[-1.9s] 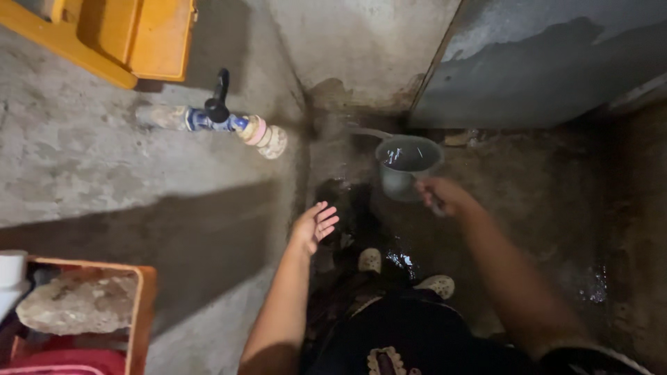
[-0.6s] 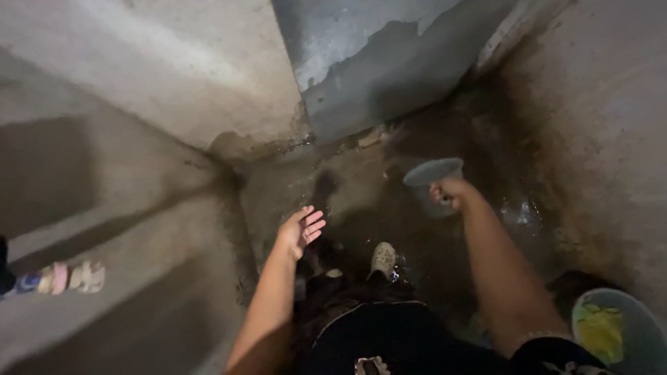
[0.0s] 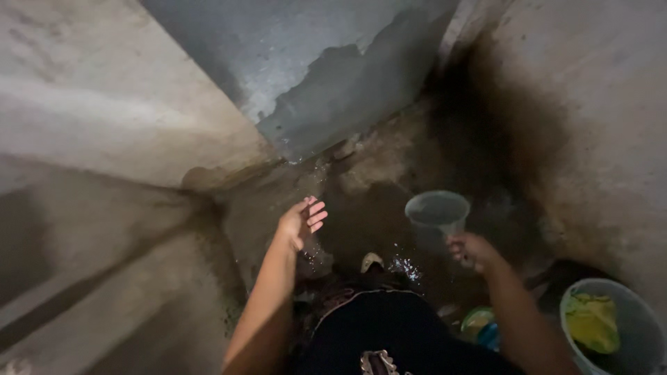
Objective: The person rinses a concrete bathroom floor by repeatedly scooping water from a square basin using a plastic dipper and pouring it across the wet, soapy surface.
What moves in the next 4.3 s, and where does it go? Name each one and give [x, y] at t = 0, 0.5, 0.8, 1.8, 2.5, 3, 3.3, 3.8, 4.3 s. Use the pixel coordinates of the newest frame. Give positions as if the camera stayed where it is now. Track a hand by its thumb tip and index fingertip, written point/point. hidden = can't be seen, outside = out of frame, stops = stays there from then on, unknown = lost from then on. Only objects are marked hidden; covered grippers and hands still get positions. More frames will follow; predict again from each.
grey plastic water dipper: [439, 219] [447, 198] [478, 132] outside outside outside outside outside outside
left hand: [306, 200]/[315, 199] [351, 198]/[358, 200] [341, 200]/[348, 201] [434, 261]/[438, 267] outside outside outside outside outside
right hand: [451, 237]/[447, 241] [431, 213]/[429, 217] [449, 174]/[466, 162] outside outside outside outside outside outside

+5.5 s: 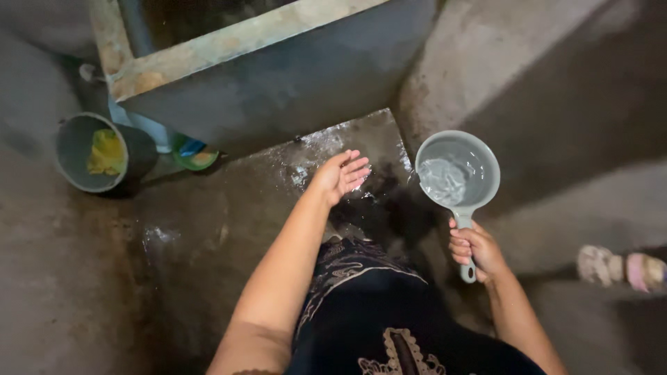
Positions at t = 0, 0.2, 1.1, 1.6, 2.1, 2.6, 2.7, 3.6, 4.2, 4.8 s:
grey plastic water dipper: [457, 176] [472, 180] [489, 188] [493, 191] [488, 194] [482, 198] [483, 198] [473, 205] [463, 126] [454, 175]
left hand: [347, 153]/[358, 153] [357, 156]/[368, 156] [364, 161]/[373, 162] [369, 162]/[378, 162] [366, 163]/[377, 164] [371, 160]/[381, 162] [373, 162]/[383, 164] [333, 176]/[345, 176] [307, 184]/[320, 181] [285, 193]/[299, 190]
right hand: [455, 233]/[453, 225] [467, 235]/[465, 228] [486, 238]/[485, 233] [490, 240]/[488, 235] [486, 242]/[484, 238] [479, 246]/[478, 240] [480, 244]/[478, 238] [474, 212]/[479, 217] [465, 148]/[466, 152] [453, 200]/[460, 205]

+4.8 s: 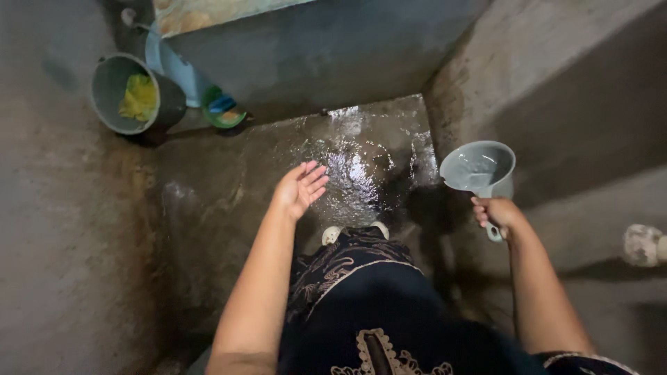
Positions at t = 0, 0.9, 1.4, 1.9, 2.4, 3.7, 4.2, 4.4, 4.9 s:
grey plastic water dipper: [479, 174] [406, 149] [435, 159] [324, 142] [333, 151] [270, 182] [262, 158] [249, 137] [205, 68]
left hand: [303, 165]/[317, 163] [255, 209]/[270, 202] [236, 226]/[252, 218] [194, 258]/[210, 246] [179, 266]/[196, 254] [139, 280]/[155, 265] [160, 239]/[176, 228] [151, 211]/[170, 199] [138, 147]/[159, 139]
right hand: [474, 199]/[480, 205] [417, 182]/[419, 186] [432, 192]/[434, 194] [332, 184]/[342, 183] [350, 177]/[348, 181] [295, 205]/[290, 207] [284, 184]/[276, 187] [272, 166]/[263, 169] [233, 103]/[226, 108]

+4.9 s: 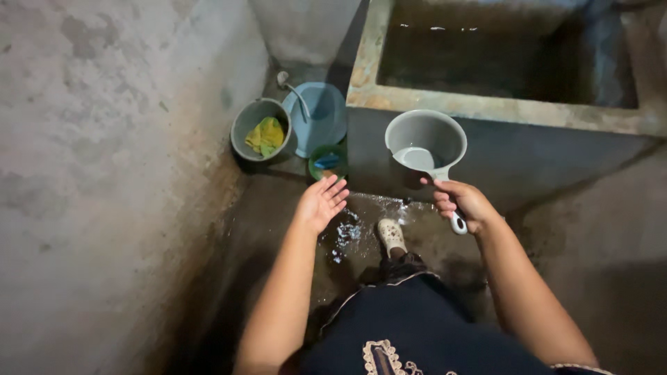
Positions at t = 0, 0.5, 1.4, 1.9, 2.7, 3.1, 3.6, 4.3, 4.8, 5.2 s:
grey plastic water dipper: [426, 148] [448, 80] [467, 119] [427, 89] [366, 119] [342, 185] [332, 219] [290, 203] [315, 221] [264, 215]
left hand: [323, 179]/[336, 177] [340, 134]/[350, 135] [320, 159]/[327, 160] [324, 149]/[333, 151] [306, 204]/[317, 202] [283, 247]/[294, 240] [245, 285]/[258, 274] [223, 296]/[235, 285] [228, 302]/[240, 290] [223, 340]/[231, 326]
right hand: [438, 181]/[423, 181] [454, 116]/[453, 119] [464, 130]/[459, 134] [441, 112]/[437, 116] [404, 157]/[399, 157] [380, 216]/[375, 215] [351, 230]/[356, 229] [307, 212]/[308, 217] [326, 224]/[329, 232] [279, 223]/[284, 226]

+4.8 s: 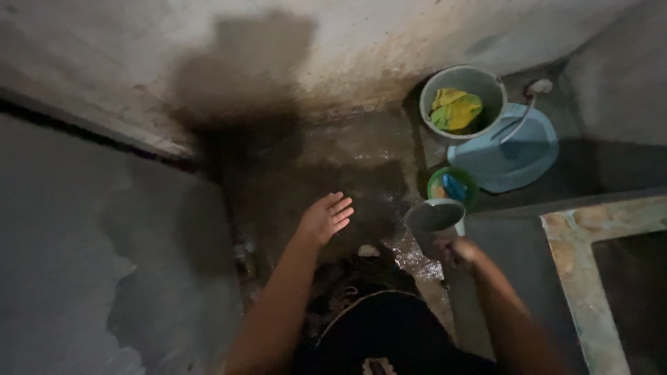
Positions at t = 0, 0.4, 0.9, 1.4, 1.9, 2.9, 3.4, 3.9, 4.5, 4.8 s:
grey plastic water dipper: [435, 225] [414, 172] [411, 201] [419, 221] [360, 148] [410, 196] [395, 140] [473, 215] [665, 335] outside
left hand: [332, 195]/[342, 195] [301, 211]/[313, 208] [297, 219]/[311, 214] [283, 227]/[297, 221] [265, 235]/[280, 228] [266, 238]/[280, 232] [262, 239]/[278, 232] [317, 228]/[331, 225] [463, 257]/[468, 259] [508, 269]/[511, 273]
right hand: [438, 238]/[432, 244] [414, 191]/[414, 198] [419, 217]/[420, 222] [415, 233]/[418, 240] [370, 179]/[374, 188] [406, 232]/[410, 231] [389, 190]/[393, 184] [467, 253]/[457, 250] [604, 370]/[596, 349] outside

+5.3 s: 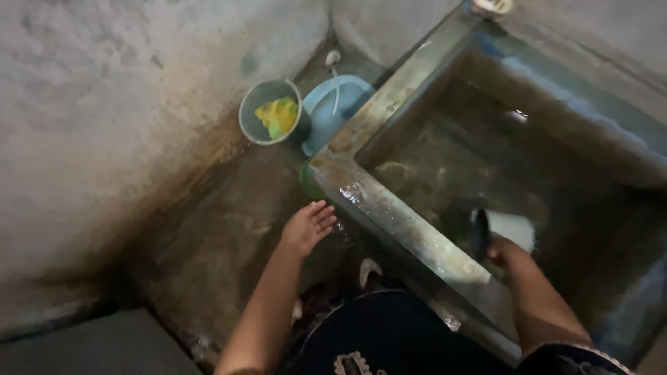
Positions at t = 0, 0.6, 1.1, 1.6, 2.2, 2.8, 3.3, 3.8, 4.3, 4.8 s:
grey plastic water dipper: [502, 233] [436, 167] [348, 134] [198, 202] [105, 227] [133, 211] [96, 267] [193, 369] outside [156, 359]
left hand: [312, 203]/[324, 202] [294, 220]/[307, 215] [248, 226]/[262, 220] [162, 254]/[177, 244] [105, 300]/[118, 287] [137, 317]/[140, 305] outside outside outside outside
right hand: [485, 245]/[487, 251] [443, 206]/[445, 208] [385, 200]/[380, 192] [232, 220]/[240, 222] [141, 226]/[150, 221] [154, 201]/[162, 196] [121, 256]/[125, 256] [206, 340]/[207, 333] outside [172, 340]/[176, 336]

